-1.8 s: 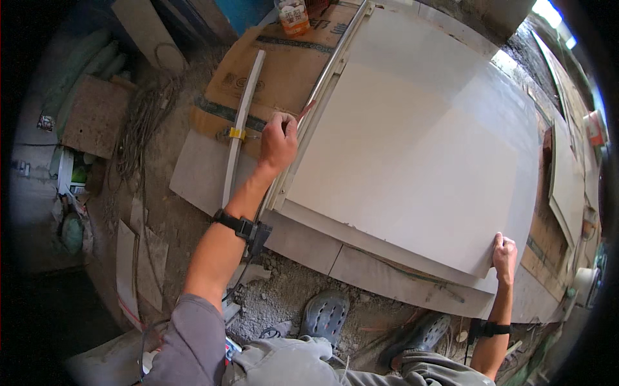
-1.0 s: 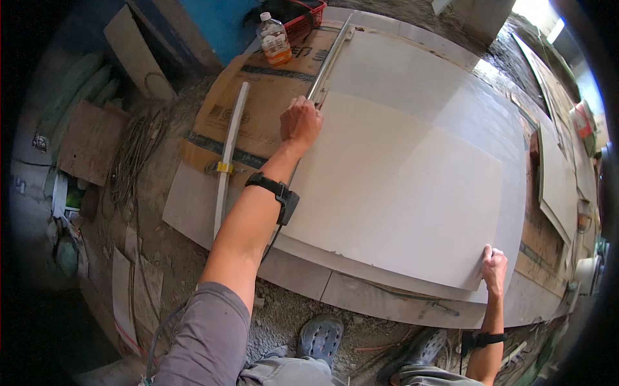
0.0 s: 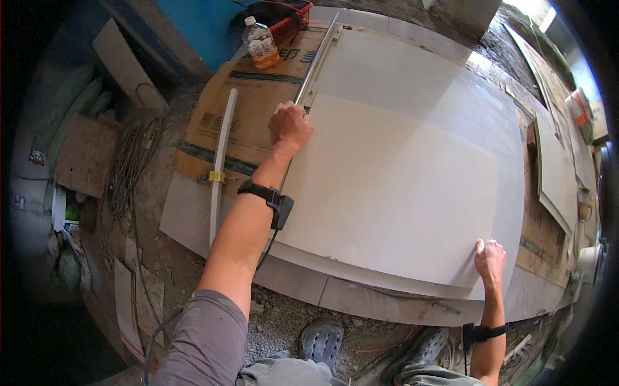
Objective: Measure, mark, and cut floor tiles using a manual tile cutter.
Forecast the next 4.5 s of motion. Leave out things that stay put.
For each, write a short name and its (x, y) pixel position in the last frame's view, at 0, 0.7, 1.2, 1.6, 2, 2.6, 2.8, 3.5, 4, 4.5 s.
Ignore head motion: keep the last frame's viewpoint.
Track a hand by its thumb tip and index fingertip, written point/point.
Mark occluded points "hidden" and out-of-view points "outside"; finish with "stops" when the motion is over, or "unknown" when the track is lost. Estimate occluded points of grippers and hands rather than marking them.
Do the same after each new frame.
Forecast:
large beige floor tile: (395, 185) (395, 182) (387, 189) (382, 192) (378, 191) (378, 175) (378, 174) (385, 178) (387, 169) (381, 183)
left hand: (306, 117)/(302, 116) (314, 128)/(291, 112) (312, 125)/(293, 108) (305, 175)/(279, 153) (310, 178)/(279, 150) (300, 182)/(279, 163) (298, 182)/(279, 165) (295, 191)/(277, 171) (306, 168)/(282, 148) (305, 159)/(283, 143)
right hand: (484, 241)/(489, 251) (500, 204)/(501, 197) (500, 209)/(497, 205) (498, 237)/(495, 233) (496, 241)/(495, 238) (486, 224)/(495, 234) (484, 228)/(493, 238) (486, 239)/(497, 247) (493, 199)/(498, 206) (491, 193)/(500, 192)

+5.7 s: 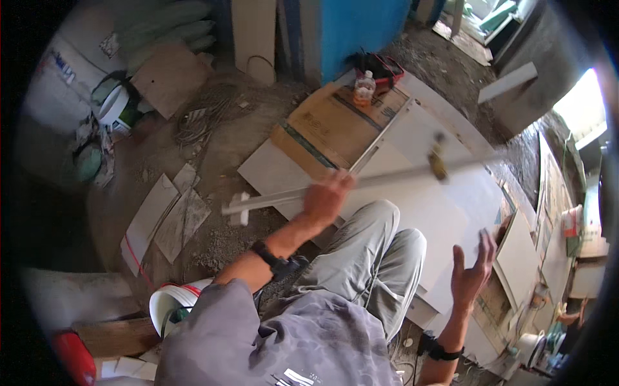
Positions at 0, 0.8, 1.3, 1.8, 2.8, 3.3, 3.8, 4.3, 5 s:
aluminium tile cutter bar with yellow scoring head: (363, 182) (397, 235) (367, 259) (317, 271) (328, 275) (365, 276) (402, 229) (411, 204) (406, 213)
left hand: (343, 187)/(349, 176) (325, 124)/(306, 107) (298, 197)/(300, 196) (286, 229)/(287, 228) (291, 223)/(293, 220) (301, 199)/(300, 199) (336, 153)/(335, 157) (353, 133)/(353, 137) (345, 137)/(344, 144)
right hand: (460, 245)/(483, 230) (464, 299)/(466, 297) (430, 289)/(433, 286) (387, 322)/(390, 316) (384, 338)/(387, 334) (407, 301)/(413, 301) (439, 253)/(443, 258) (455, 263)/(456, 262) (448, 265)/(447, 262)

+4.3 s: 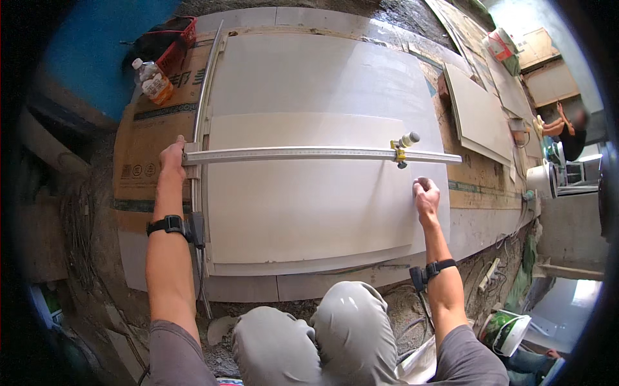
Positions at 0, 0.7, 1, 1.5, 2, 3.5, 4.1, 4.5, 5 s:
aluminium tile cutter bar with yellow scoring head: (314, 153) (317, 168) (322, 153) (303, 150) (303, 150) (317, 120) (320, 123) (321, 124) (326, 121)
left hand: (182, 135)/(188, 139) (179, 149)/(186, 155) (177, 144)/(184, 152) (187, 178)/(183, 177) (223, 198)/(199, 183) (191, 102)/(189, 116) (189, 113)/(182, 124) (197, 114)/(188, 127) (193, 117)/(185, 129)
right hand: (420, 184)/(420, 180) (413, 192)/(409, 188) (419, 159)/(426, 144) (439, 164)/(441, 159) (422, 181)/(417, 175) (386, 114)/(387, 116) (387, 117)/(387, 118) (389, 121)/(388, 119) (391, 123)/(389, 118)

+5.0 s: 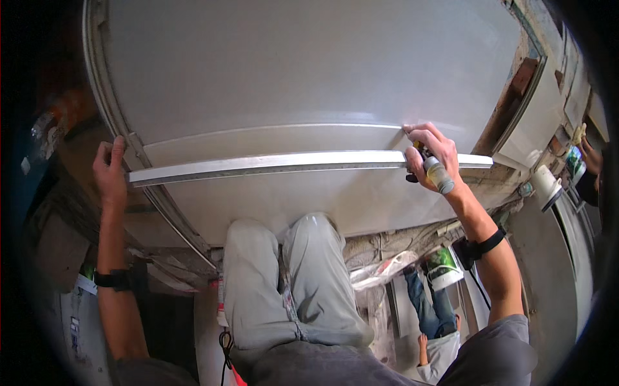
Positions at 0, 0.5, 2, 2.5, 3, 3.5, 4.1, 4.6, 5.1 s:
aluminium tile cutter bar with yellow scoring head: (305, 161) (324, 160) (301, 255) (300, 270) (299, 276) (284, 305) (115, 226) (103, 146) (86, 173)
left hand: (118, 139)/(120, 156) (114, 144)/(118, 155) (162, 225)/(165, 222) (178, 239)/(181, 238) (209, 251)/(203, 249) (246, 292)/(230, 291) (149, 233)/(142, 231) (131, 189)/(130, 191) (128, 202)/(123, 200)
right hand: (410, 149)/(412, 138) (407, 153)/(412, 141) (374, 228)/(377, 209) (366, 238)/(368, 223) (358, 248)/(359, 243) (346, 269)/(355, 252) (391, 244)/(390, 242) (378, 244)/(379, 241) (367, 226)/(370, 222)

